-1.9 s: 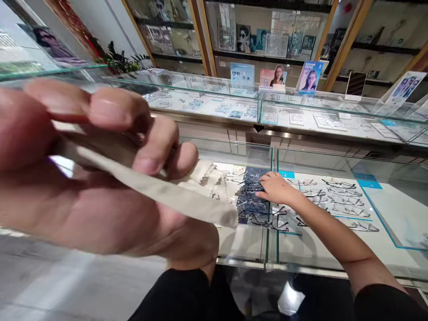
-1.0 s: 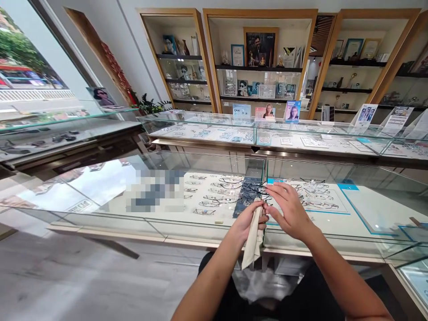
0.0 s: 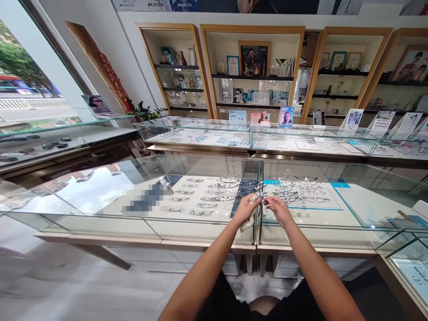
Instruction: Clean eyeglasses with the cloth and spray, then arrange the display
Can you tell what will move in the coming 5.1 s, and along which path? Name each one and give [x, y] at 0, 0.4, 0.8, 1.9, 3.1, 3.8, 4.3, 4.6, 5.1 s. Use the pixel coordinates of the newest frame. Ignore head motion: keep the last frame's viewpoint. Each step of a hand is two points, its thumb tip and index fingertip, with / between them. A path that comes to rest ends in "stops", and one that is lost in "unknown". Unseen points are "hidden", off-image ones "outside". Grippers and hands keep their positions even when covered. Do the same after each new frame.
beige cleaning cloth: [247, 219] [247, 222] [247, 206] [251, 205] [245, 231] [197, 200] stops
thin round-rimmed eyeglasses: [263, 200] [263, 209] [262, 201] [264, 203] [285, 199] [331, 224] [337, 232] [340, 237] [302, 217]
small white spray bottle: [167, 185] [167, 185] [167, 185] [167, 185] hidden [166, 184] [169, 182] [171, 181] [239, 208]
left hand: [264, 199]/[256, 202] [265, 204]/[260, 207] [256, 197]/[252, 203] [264, 205]/[260, 204] [252, 201]/[249, 204] [189, 186]/[185, 181] unknown
right hand: [267, 197]/[264, 200] [265, 203]/[266, 206] [269, 202]/[270, 205] [266, 201]/[267, 203] [290, 194]/[291, 195] [331, 224]/[337, 226] [337, 230]/[341, 234] [339, 234]/[343, 237] [303, 219]/[303, 221]

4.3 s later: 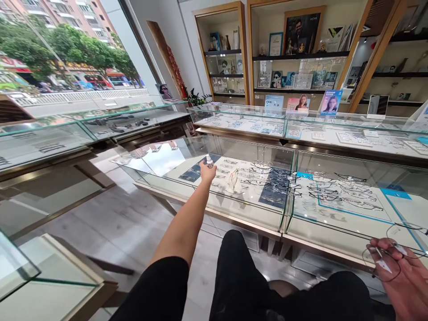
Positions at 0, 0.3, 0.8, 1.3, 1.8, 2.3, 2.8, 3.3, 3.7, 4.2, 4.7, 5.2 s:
beige cleaning cloth: [232, 180] [232, 180] [232, 180] [232, 180] [232, 180] [232, 180] [232, 180] [233, 178] [229, 175] [262, 210] [304, 229] [310, 238]
thin round-rimmed eyeglasses: [391, 251] [395, 259] [343, 222] [305, 224] [311, 218] [327, 222] [342, 222] [342, 226] [350, 228] [340, 226] [314, 213] [313, 214]
small white spray bottle: [212, 160] [214, 159] [279, 197] [297, 208] [297, 225] [228, 173] [209, 170] stops
right hand: [392, 250]/[396, 256] [395, 256]/[397, 260] [345, 225]/[343, 226] [304, 223]/[305, 230] [312, 217]/[310, 222] [331, 221]/[328, 223] [347, 223]/[344, 225] [348, 227]/[347, 228] [354, 230]/[352, 231] [345, 227]/[341, 227] [316, 216]/[316, 219] [312, 214]/[312, 219]

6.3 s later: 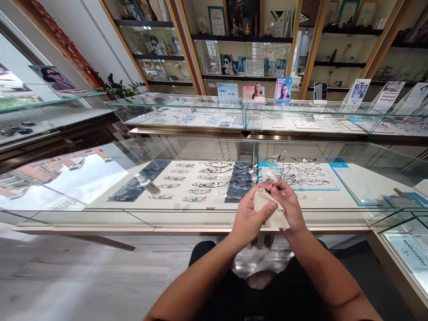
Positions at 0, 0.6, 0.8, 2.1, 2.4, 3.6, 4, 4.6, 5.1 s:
beige cleaning cloth: [270, 210] [264, 129] [267, 132] [266, 135] [263, 135] [261, 133] [258, 128] [265, 137] [259, 133]
thin round-rimmed eyeglasses: [271, 183] [270, 97] [272, 97] [271, 107] [266, 109] [267, 105] [269, 103] [275, 106] [274, 112]
left hand: [276, 200]/[271, 189] [270, 125]/[270, 105] [264, 115]/[273, 109] [275, 127]/[273, 122] [268, 117]/[267, 123] [258, 113]/[268, 124] [250, 107]/[262, 119] [259, 115]/[257, 134] [249, 108]/[254, 125]
right hand: [271, 187]/[270, 186] [268, 100]/[269, 105] [270, 102]/[271, 108] [272, 112]/[273, 117] [266, 116]/[266, 120] [269, 108]/[269, 113] [271, 109]/[271, 113] [278, 103]/[279, 109] [276, 107]/[278, 113]

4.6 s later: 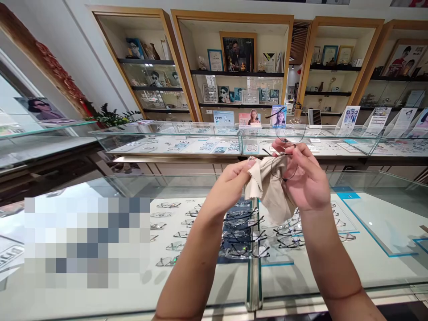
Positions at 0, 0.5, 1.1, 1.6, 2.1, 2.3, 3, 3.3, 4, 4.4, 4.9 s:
beige cleaning cloth: [271, 185] [263, 180] [254, 170] [252, 177] [252, 179] [257, 177] [256, 169] [268, 176] [280, 193] [277, 173] [303, 169]
thin round-rimmed eyeglasses: [284, 152] [284, 158] [261, 165] [257, 172] [259, 180] [264, 171] [266, 164] [267, 159] [269, 179] [270, 174] [243, 148]
left hand: [263, 161]/[259, 180] [249, 153]/[255, 168] [249, 154]/[256, 161] [243, 149]/[244, 170] [245, 147]/[245, 166] [260, 161]/[256, 161] [251, 152]/[250, 155] [268, 170]/[254, 162] [268, 184]/[257, 144] [267, 182]/[253, 150] [233, 156]/[201, 136]
right hand: [289, 149]/[290, 154] [286, 152]/[288, 158] [260, 169]/[263, 174] [253, 180]/[259, 182] [250, 181]/[254, 182] [260, 171]/[264, 175] [268, 159]/[268, 168] [272, 156]/[271, 166] [270, 173]/[274, 183] [291, 149]/[283, 154] [295, 153]/[297, 140]

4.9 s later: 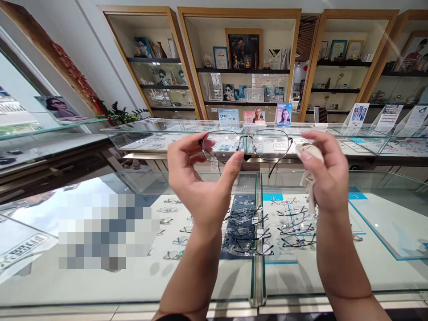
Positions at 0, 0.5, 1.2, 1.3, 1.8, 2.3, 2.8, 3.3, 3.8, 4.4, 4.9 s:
thin round-rimmed eyeglasses: [249, 145] [256, 146] [262, 144] [262, 144] [264, 144] [262, 145] [262, 144] [265, 145] [260, 143] [265, 144] [261, 142]
left hand: [239, 154]/[208, 133] [254, 154]/[221, 133] [253, 155]/[231, 131] [253, 155]/[231, 131] [254, 155]/[231, 134] [257, 157]/[229, 135] [255, 156]/[228, 132] [254, 154]/[231, 131] [255, 157]/[224, 131] [253, 155]/[230, 129] [255, 153]/[226, 127]
right hand: [302, 152]/[305, 138] [277, 161]/[289, 139] [281, 160]/[295, 138] [281, 161]/[294, 139] [284, 159]/[296, 139] [285, 160]/[292, 139] [283, 161]/[292, 142] [282, 163]/[294, 143] [283, 159]/[289, 137] [282, 162]/[295, 138] [283, 160]/[294, 136]

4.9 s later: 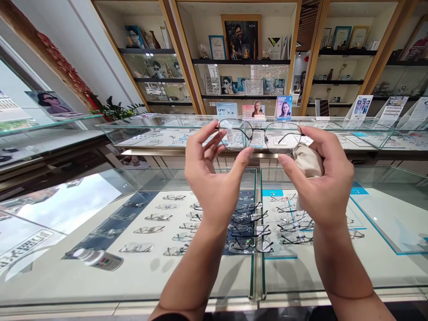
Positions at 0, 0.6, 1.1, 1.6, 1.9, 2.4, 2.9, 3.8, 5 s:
beige cleaning cloth: [307, 165] [307, 173] [311, 172] [308, 172] [310, 172] [312, 172] [311, 176] [309, 190] [309, 185]
thin round-rimmed eyeglasses: [259, 136] [259, 136] [262, 136] [261, 137] [265, 137] [267, 139] [271, 144] [260, 145] [263, 144]
left hand: [253, 148]/[221, 120] [253, 148]/[212, 119] [256, 152]/[214, 125] [253, 153]/[213, 125] [257, 155]/[213, 123] [258, 155]/[217, 122] [264, 157]/[226, 124] [261, 163]/[213, 125] [250, 154]/[219, 125]
right hand: [283, 155]/[295, 128] [311, 139]/[304, 127] [320, 136]/[303, 136] [313, 136]/[299, 140] [317, 134]/[299, 134] [324, 135]/[306, 134] [319, 135]/[302, 140] [302, 132]/[284, 147] [313, 131]/[286, 141]

